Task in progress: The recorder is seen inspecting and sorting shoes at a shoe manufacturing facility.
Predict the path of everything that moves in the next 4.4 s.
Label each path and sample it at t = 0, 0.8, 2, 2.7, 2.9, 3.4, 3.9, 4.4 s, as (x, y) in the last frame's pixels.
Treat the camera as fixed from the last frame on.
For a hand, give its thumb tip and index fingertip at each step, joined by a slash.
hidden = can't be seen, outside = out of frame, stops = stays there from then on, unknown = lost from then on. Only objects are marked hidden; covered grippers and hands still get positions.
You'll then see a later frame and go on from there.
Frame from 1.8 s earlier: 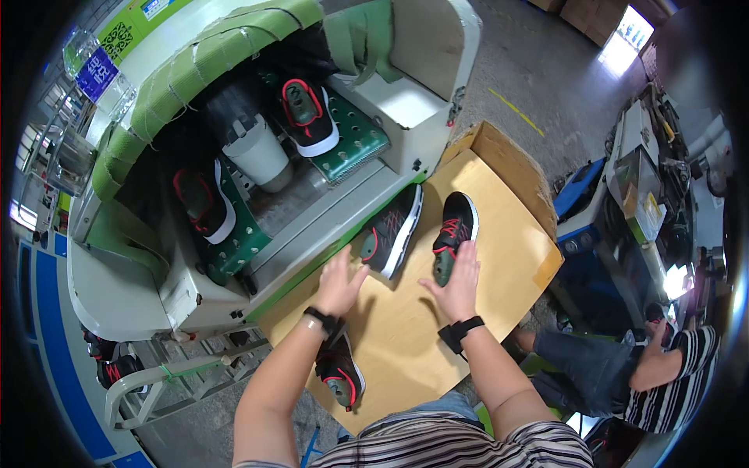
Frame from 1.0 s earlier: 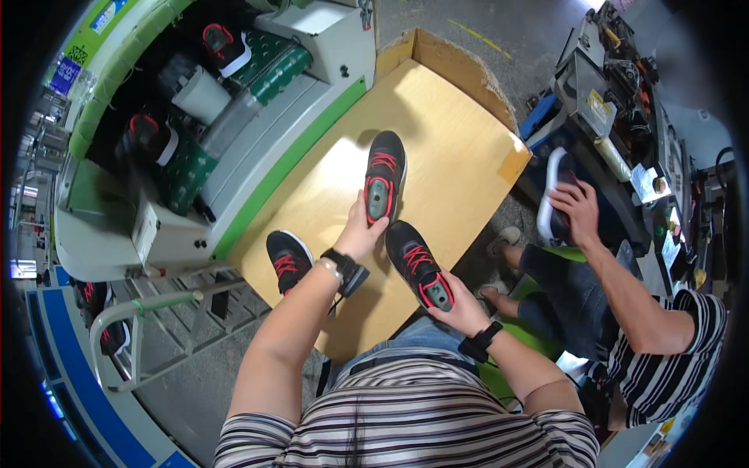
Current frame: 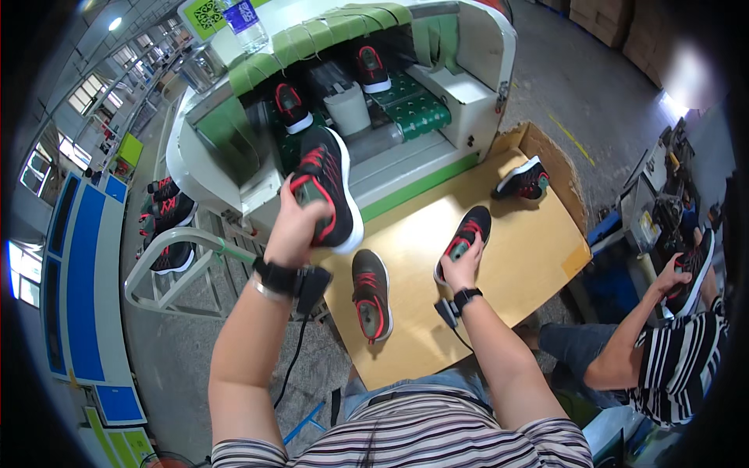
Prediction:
black sneaker with red laces: (466, 240) (401, 98) (371, 77) stops
black sneaker with red laces: (325, 187) (272, 103) stops
black sneaker with red laces: (371, 295) (371, 295) (371, 295) (360, 288) (374, 292) (409, 120) (351, 74) (351, 74)
black sneaker with red laces: (522, 179) (522, 179) (450, 311) (304, 194) (306, 178) (305, 170) (300, 161) (273, 116)
black sneaker with red laces: hidden hidden (420, 226) (420, 226) (420, 226) (420, 226) (420, 226) (436, 266)
left hand: (326, 210)/(303, 177) (330, 258)/(311, 229) (438, 351)/(436, 300) (318, 215)/(281, 193) (327, 198)/(283, 177) (313, 164)/(276, 151) (308, 153)/(269, 144) (427, 294)/(416, 267)
right hand: (442, 256)/(476, 234) (406, 104)/(420, 85) (466, 329)/(468, 306) (358, 330)/(370, 287) (394, 309)/(403, 276) (463, 141)/(463, 121) (436, 159)/(449, 143) (433, 284)/(444, 261)

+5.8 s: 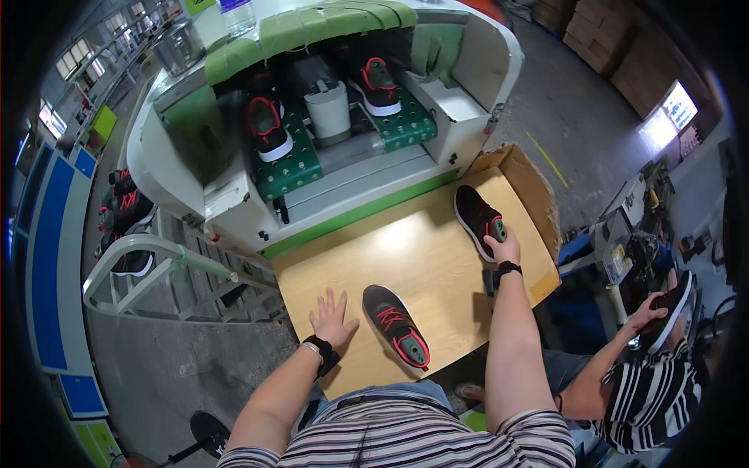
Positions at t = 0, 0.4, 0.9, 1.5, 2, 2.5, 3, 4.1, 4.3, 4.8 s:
black sneaker with red laces: (396, 328) (396, 328) (391, 317) (381, 108) (368, 90) (368, 90) (368, 90) (368, 90) (368, 90) hidden
black sneaker with red laces: (480, 220) (376, 269) (307, 297) (268, 163) (255, 144) (255, 144) (255, 144) (255, 144) (255, 144) hidden
black sneaker with red laces: hidden hidden hidden hidden (396, 220) (396, 233) (402, 240) (346, 299) (354, 302) (346, 294)
left hand: (356, 322)/(337, 294) (359, 300)/(321, 269) (327, 321)/(293, 295) (285, 176)/(244, 156) (330, 327)/(304, 301) (338, 345)/(315, 318) (342, 339)/(321, 312) (322, 346)/(317, 309) (318, 345)/(319, 312) (309, 332)/(304, 307)
right hand: (481, 234)/(499, 223) (410, 304)/(413, 287) (403, 335)/(419, 302) (388, 119)/(407, 89) (356, 353)/(350, 342) (401, 262)/(414, 237) (426, 270)/(438, 249) (345, 305)/(340, 289) (354, 318)/(376, 290) (355, 429)/(373, 427)

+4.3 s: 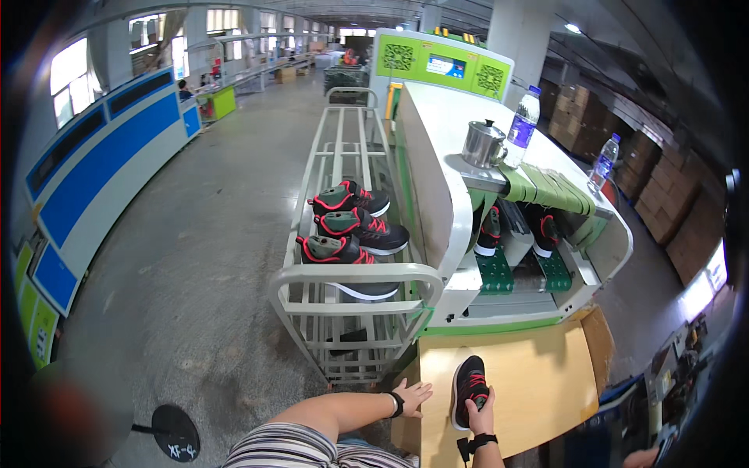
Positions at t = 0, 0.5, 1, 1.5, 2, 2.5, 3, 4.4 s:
left hand: (418, 418)/(430, 392) (410, 405)/(411, 384) (424, 390)/(423, 381) (416, 381)/(419, 375) (417, 390)/(420, 377) (412, 387)/(411, 375) (376, 368)/(382, 364) (303, 460)/(301, 459)
right hand: (467, 404)/(492, 387) outside outside outside outside outside outside (507, 426)/(520, 419)

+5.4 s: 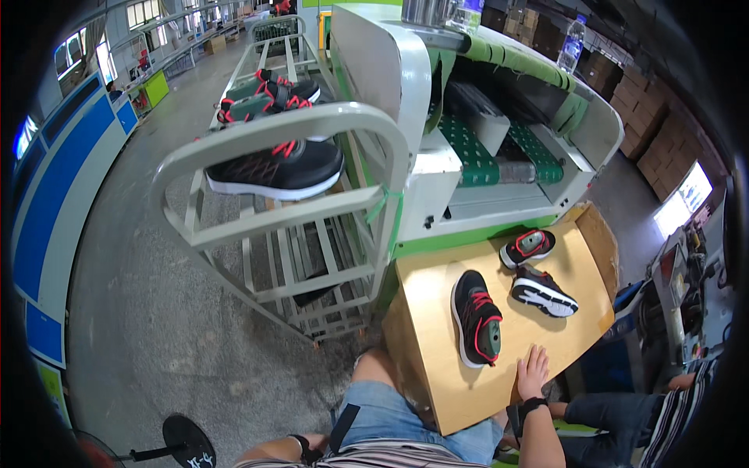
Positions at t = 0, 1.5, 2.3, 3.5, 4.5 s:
black sneaker with red laces: (476, 318) (476, 318) (476, 311) (478, 136) (460, 106)
black sneaker with red laces: (543, 292) (543, 292) (544, 290) (533, 317) (537, 117)
left hand: (326, 429)/(329, 424) (345, 333)/(349, 322) (497, 346)/(469, 298) (497, 150)/(470, 104) (448, 326)/(439, 282)
right hand: (519, 363)/(536, 347) (515, 358)/(532, 340) (543, 313)/(560, 286) (520, 339)/(546, 326) (535, 261)/(547, 248)

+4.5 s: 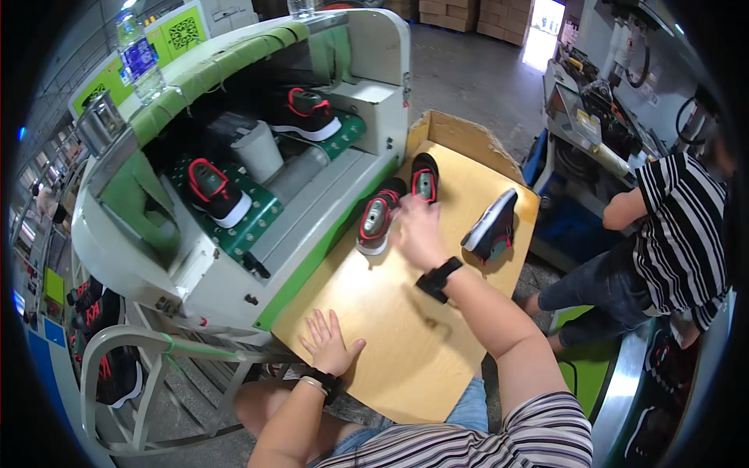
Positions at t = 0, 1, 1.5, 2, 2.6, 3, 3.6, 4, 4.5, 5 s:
black sneaker with red laces: (380, 216) (380, 216) (374, 212) (382, 316) (249, 212) (212, 189) stops
black sneaker with red laces: (424, 179) (424, 179) (424, 179) (424, 179) (424, 179) (424, 179) (424, 179) (424, 179) (418, 192) (378, 331)
black sneaker with red laces: (491, 225) (389, 312) (448, 307) (452, 304) (354, 134) (304, 109) stops
black sneaker with red laces: hidden hidden hidden hidden hidden (469, 217) (439, 229) (459, 243) (486, 235) (476, 246)
left hand: (364, 345)/(328, 313) (345, 327)/(315, 306) (389, 233)/(360, 206) (392, 358)/(365, 322) (268, 237)/(208, 218) (300, 249)/(247, 228) (348, 335)/(319, 312) (348, 336)/(316, 311) (358, 332)/(328, 308) (384, 329)/(360, 305)
right hand: (394, 237)/(400, 213) (394, 345)/(411, 303) (456, 335)/(476, 305) (456, 332)/(473, 299) (367, 144)/(376, 109) (348, 299)/(336, 276) (427, 244)/(458, 221) (444, 239)/(463, 205) (412, 209)/(426, 179) (469, 267)/(486, 236)

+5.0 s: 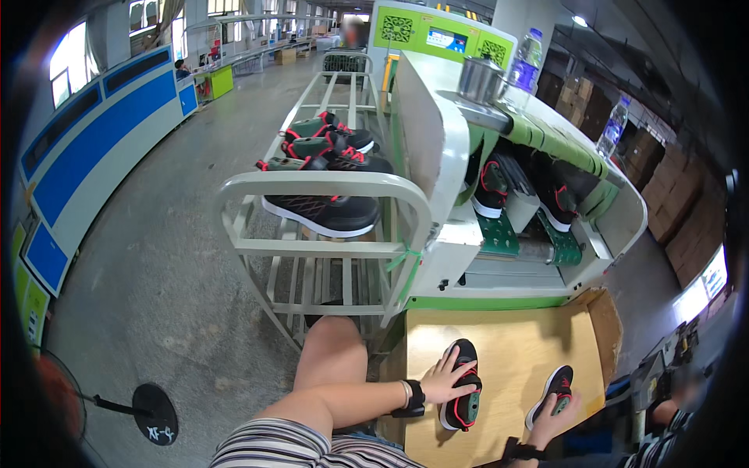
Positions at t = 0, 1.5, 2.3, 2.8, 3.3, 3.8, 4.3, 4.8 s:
black sneaker with red laces: (551, 398) (484, 390) stops
black sneaker with red laces: hidden (533, 336) (538, 335) (528, 380) (515, 390) stops
black sneaker with red laces: hidden hidden hidden hidden hidden (615, 404) (615, 404) (542, 338)
left hand: (473, 385)/(471, 358) (452, 404)/(458, 370) (456, 403)/(459, 370) (458, 404)/(463, 371) (463, 333)/(467, 331) (463, 333)/(464, 332) (508, 341)/(508, 337) (540, 338)/(521, 318)
right hand: (546, 402)/(573, 392) (479, 410)/(506, 398) (509, 356)/(541, 333) (526, 402)/(547, 383) (502, 410)/(525, 403) (499, 410)/(523, 403) (501, 411)/(524, 405) (494, 414)/(518, 408)

